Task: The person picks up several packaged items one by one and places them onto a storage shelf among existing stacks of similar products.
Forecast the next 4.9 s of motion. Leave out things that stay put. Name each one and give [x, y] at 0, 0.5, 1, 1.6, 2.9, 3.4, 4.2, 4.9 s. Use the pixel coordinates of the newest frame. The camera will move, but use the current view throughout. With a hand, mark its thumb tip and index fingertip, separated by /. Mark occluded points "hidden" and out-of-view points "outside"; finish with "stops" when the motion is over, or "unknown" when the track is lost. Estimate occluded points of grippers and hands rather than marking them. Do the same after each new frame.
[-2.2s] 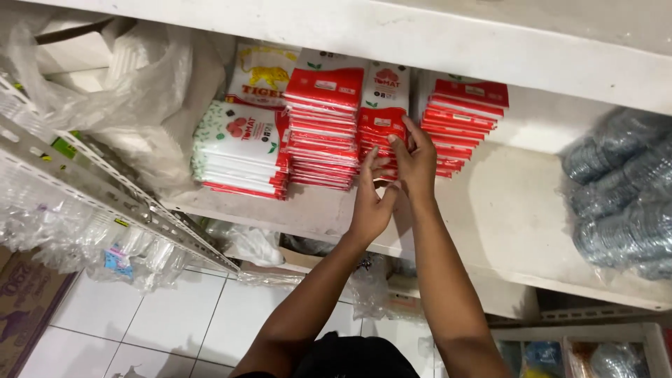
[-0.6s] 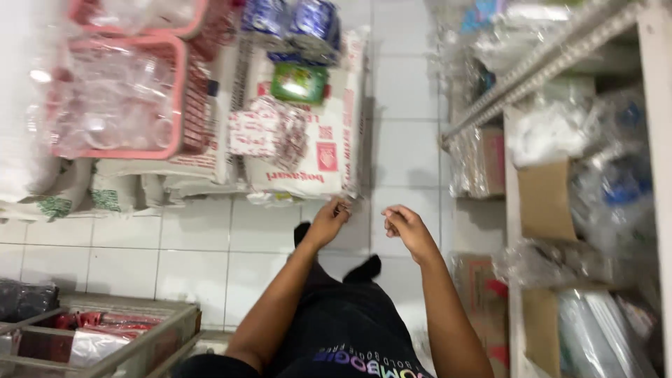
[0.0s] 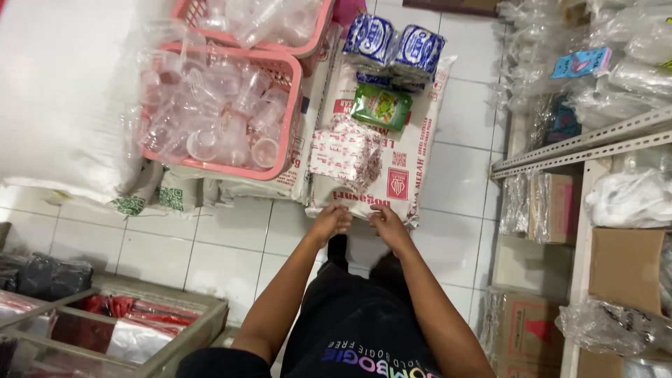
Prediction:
green KAKA plastic bag packs: [381, 107] [381, 107] [381, 107] [381, 107] [381, 107] [385, 91] [429, 150] [466, 229]
stack of white and red packets: [346, 155] [341, 139] [348, 137] [347, 124] [349, 137] [340, 144] stops
left hand: [342, 210]/[347, 210] [334, 180]/[335, 184] [333, 161]/[338, 165] [340, 145]/[333, 150] [344, 157]/[342, 160] [348, 180]/[351, 186] [411, 180]/[409, 174] [438, 239]/[439, 216]
right hand: [372, 216]/[372, 208] [351, 167]/[364, 142] [357, 130]/[359, 144] [374, 119]/[375, 121] [370, 129]/[386, 124] [390, 114]/[398, 125] [424, 186]/[417, 181] [451, 271]/[445, 264]

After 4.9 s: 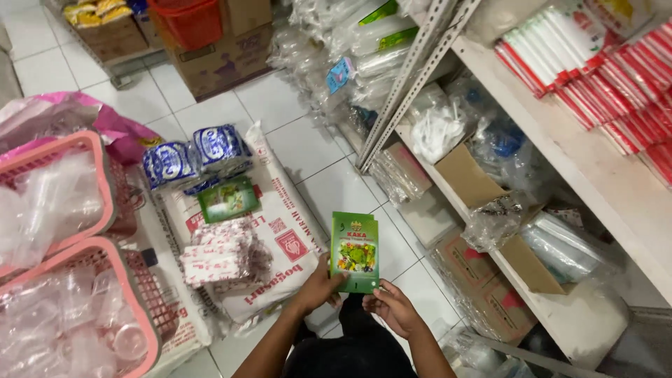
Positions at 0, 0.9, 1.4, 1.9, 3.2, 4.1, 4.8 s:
green KAKA plastic bag packs: [355, 252] [535, 111] [583, 30] [636, 12] [625, 1] stops
left hand: [344, 275]/[333, 253] [511, 149]/[510, 109] [576, 41]/[579, 12] [632, 23]/outside [411, 182]/[408, 173] [307, 273]/[301, 268] [261, 244]/[266, 245]
right hand: [375, 289]/[369, 285] [552, 166]/[544, 156] [605, 63]/[592, 55] [658, 18]/[663, 11] [438, 178]/[427, 174] [317, 240]/[311, 241] [267, 232]/[271, 228]

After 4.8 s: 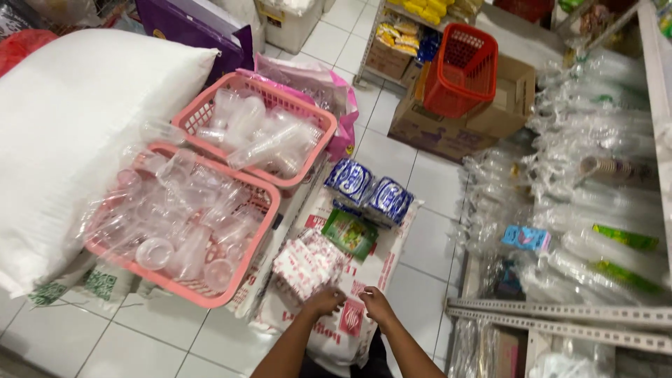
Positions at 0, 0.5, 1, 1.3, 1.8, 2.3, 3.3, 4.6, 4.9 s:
green KAKA plastic bag packs: [350, 234] [352, 223] [352, 246] [363, 274] [364, 313] outside outside outside outside
left hand: [347, 295]/[348, 297] [357, 255]/[343, 251] [361, 264]/[349, 261] [375, 287]/[372, 285] [344, 340]/[349, 328] outside outside outside outside
right hand: [360, 292]/[363, 288] [362, 245]/[367, 229] [364, 259]/[371, 244] [376, 269]/[377, 272] [371, 323]/[366, 321] outside outside outside outside

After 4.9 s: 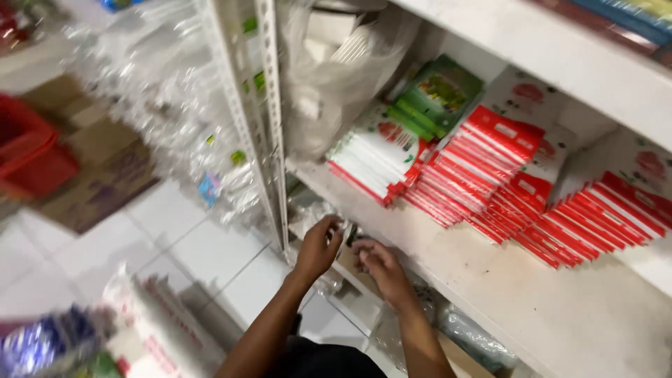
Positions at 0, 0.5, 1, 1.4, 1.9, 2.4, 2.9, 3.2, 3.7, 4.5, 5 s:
green KAKA plastic bag packs: outside outside outside outside outside outside outside outside [169, 374] [162, 368] [327, 233]
left hand: [340, 232]/[340, 222] [282, 377]/[276, 367] outside outside outside [155, 365]/outside [149, 363]/[155, 368] outside/[166, 377] outside outside [307, 281]/[299, 267]
right hand: [363, 256]/[353, 252] [316, 359]/[310, 362] outside outside [190, 376]/[195, 367] [142, 354]/[128, 343] [142, 352]/[136, 337] [155, 355]/[153, 348] [204, 359]/[208, 355] [211, 373]/[208, 360] [351, 273]/[346, 259]

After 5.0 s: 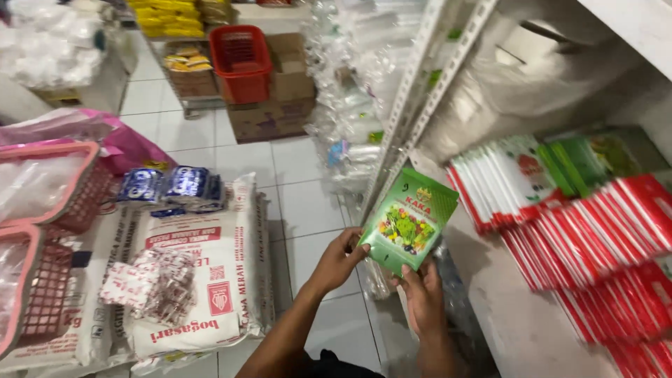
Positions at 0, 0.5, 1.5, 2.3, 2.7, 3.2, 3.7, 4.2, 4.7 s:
green KAKA plastic bag packs: [408, 222] [494, 203] [624, 155] [573, 145] stops
left hand: [368, 248]/[368, 235] [442, 210]/[446, 197] [562, 161]/[588, 139] [417, 196]/[422, 194] [341, 239]/[341, 235] [258, 287]/[257, 280] [175, 319]/[180, 311] [168, 307]/[176, 301] [206, 215]/[211, 216]
right hand: [406, 269]/[409, 256] [482, 241]/[484, 235] [563, 164]/[571, 162] [409, 213]/[404, 215] [371, 240]/[366, 243] [290, 268]/[286, 272] [203, 286]/[201, 292] [198, 280]/[198, 286] [230, 172]/[233, 175]

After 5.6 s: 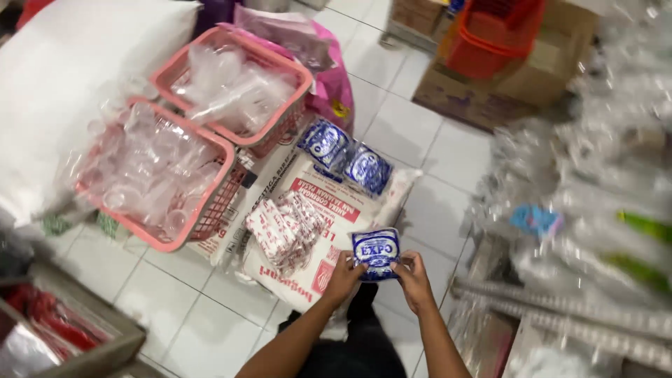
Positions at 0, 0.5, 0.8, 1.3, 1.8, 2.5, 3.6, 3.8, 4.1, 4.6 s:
blue EXPO plastic pack: [375, 253] [386, 365] outside outside outside outside outside outside hidden hidden
left hand: [367, 261]/[361, 251] [368, 339]/[381, 317] outside outside outside outside outside outside outside [314, 346]/[320, 332]
right hand: [395, 261]/[402, 249] [390, 369]/[393, 352] outside outside outside outside outside outside outside [324, 376]/[324, 367]

